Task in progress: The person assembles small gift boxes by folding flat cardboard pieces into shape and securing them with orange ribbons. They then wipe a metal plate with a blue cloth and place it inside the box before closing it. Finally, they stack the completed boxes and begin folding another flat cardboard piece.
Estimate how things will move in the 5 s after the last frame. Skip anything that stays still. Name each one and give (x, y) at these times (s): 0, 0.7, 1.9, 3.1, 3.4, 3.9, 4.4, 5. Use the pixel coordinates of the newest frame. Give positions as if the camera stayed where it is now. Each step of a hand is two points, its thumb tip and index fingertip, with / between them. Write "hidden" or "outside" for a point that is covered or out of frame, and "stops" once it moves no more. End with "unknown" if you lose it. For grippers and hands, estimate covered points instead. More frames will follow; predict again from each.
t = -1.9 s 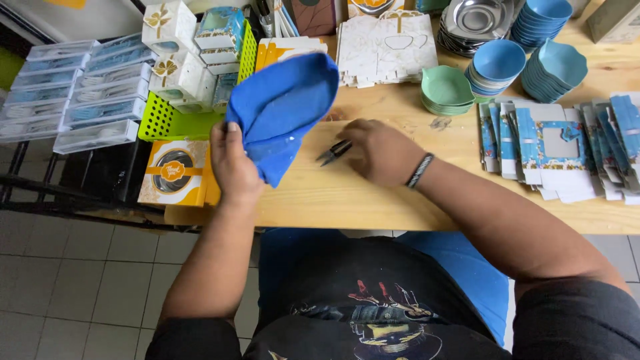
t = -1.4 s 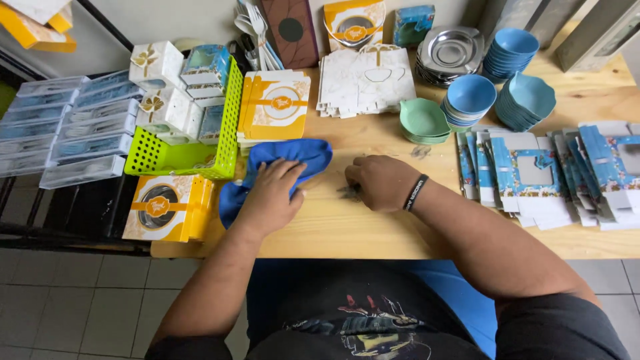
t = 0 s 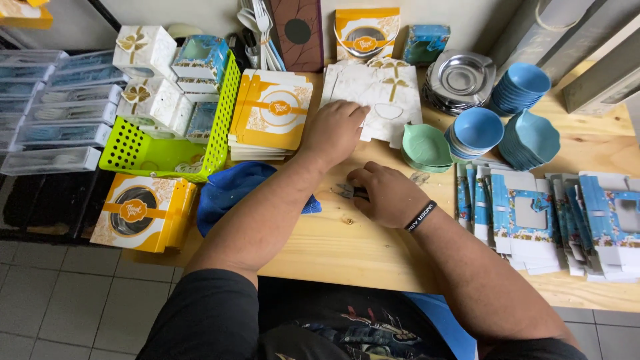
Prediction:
white cardboard gift box with gold bow: (372, 100) (381, 102) (350, 143) (347, 157) (350, 154) (347, 130) (359, 139) (359, 139)
left hand: (359, 128)/(366, 113) (332, 100)/(335, 92) (312, 135)/(309, 135) (329, 153)/(332, 128) (327, 153)/(332, 128) (308, 140)/(303, 138) (329, 154)/(325, 142) (336, 159)/(339, 154)
right hand: (355, 203)/(353, 182) (356, 198)/(353, 177) (410, 139)/(387, 141) (387, 146)/(392, 126) (389, 145)/(395, 125) (423, 146)/(395, 125) (380, 156)/(384, 150) (378, 156)/(385, 138)

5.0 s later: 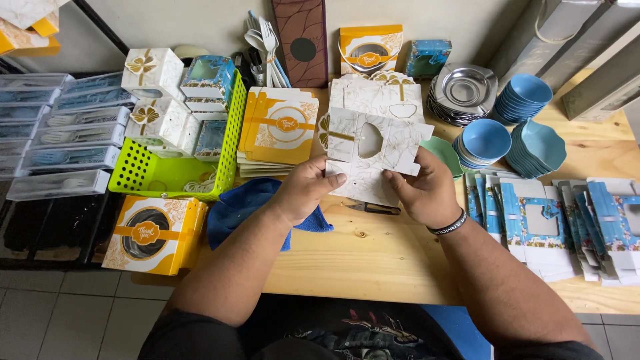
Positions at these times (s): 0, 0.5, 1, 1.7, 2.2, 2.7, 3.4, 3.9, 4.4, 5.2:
white cardboard gift box with gold bow: (370, 153) (372, 160) (367, 149) (355, 142) (357, 145) (352, 142) (355, 183) (352, 184) (358, 173) (365, 169)
left hand: (348, 173)/(350, 168) (345, 174)/(353, 168) (336, 157)/(341, 166) (325, 157)/(333, 159) (323, 158)/(330, 161) (320, 156)/(330, 157) (339, 195)/(342, 141) (357, 211)/(345, 143) (353, 187)/(343, 146) (347, 162)/(348, 162)
right hand: (388, 169)/(395, 151) (394, 164)/(395, 153) (397, 161)/(410, 163) (423, 157)/(405, 147) (444, 153)/(392, 150) (436, 166)/(389, 158) (373, 248)/(348, 193) (339, 237)/(344, 212) (346, 238)/(334, 203) (395, 159)/(399, 164)

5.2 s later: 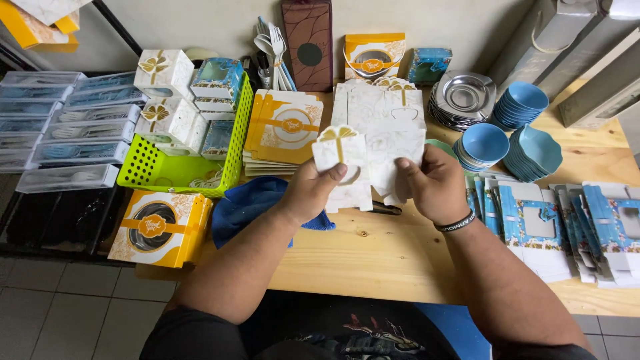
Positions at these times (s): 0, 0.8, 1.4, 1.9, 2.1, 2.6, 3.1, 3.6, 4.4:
white cardboard gift box with gold bow: (368, 168) (379, 149) (378, 156) (374, 167) (371, 162) (374, 166) (378, 170) (371, 165) (377, 159)
left hand: (350, 160)/(352, 161) (342, 158)/(331, 173) (330, 158)/(321, 173) (329, 161)/(314, 177) (342, 169)/(349, 163) (349, 173)/(352, 153) (349, 203)/(372, 177) (343, 170)/(355, 154) (352, 173)/(341, 135)
right hand: (397, 159)/(401, 165) (409, 149)/(413, 154) (417, 147)/(422, 164) (413, 152)/(414, 163) (406, 154)/(412, 168) (377, 175)/(421, 134) (374, 184)/(432, 135) (384, 169)/(420, 136) (412, 158)/(417, 141)

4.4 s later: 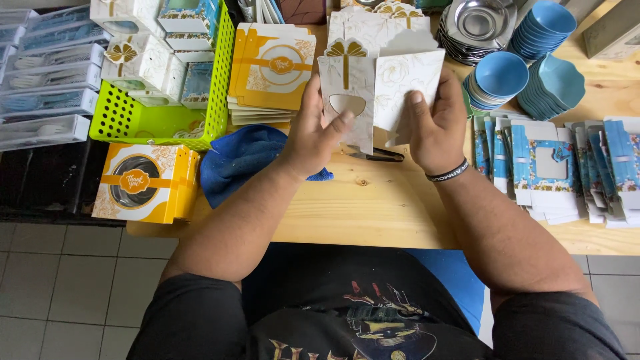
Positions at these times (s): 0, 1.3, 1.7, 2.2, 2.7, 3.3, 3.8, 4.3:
white cardboard gift box with gold bow: (377, 95) (378, 113) (377, 106) (376, 114) (377, 120) (378, 123) (367, 108) (367, 114)
left hand: (349, 112)/(335, 68) (358, 145)/(330, 61) (355, 142)/(330, 61) (356, 147)/(337, 69) (357, 155)/(341, 75) (362, 149)/(344, 72) (359, 132)/(328, 61) (363, 143)/(354, 87)
right hand: (417, 92)/(424, 71) (399, 143)/(421, 65) (436, 126)/(490, 51) (389, 145)/(415, 70) (385, 149)/(407, 71) (387, 141)/(416, 68) (386, 123)/(394, 120) (387, 134)/(396, 118)

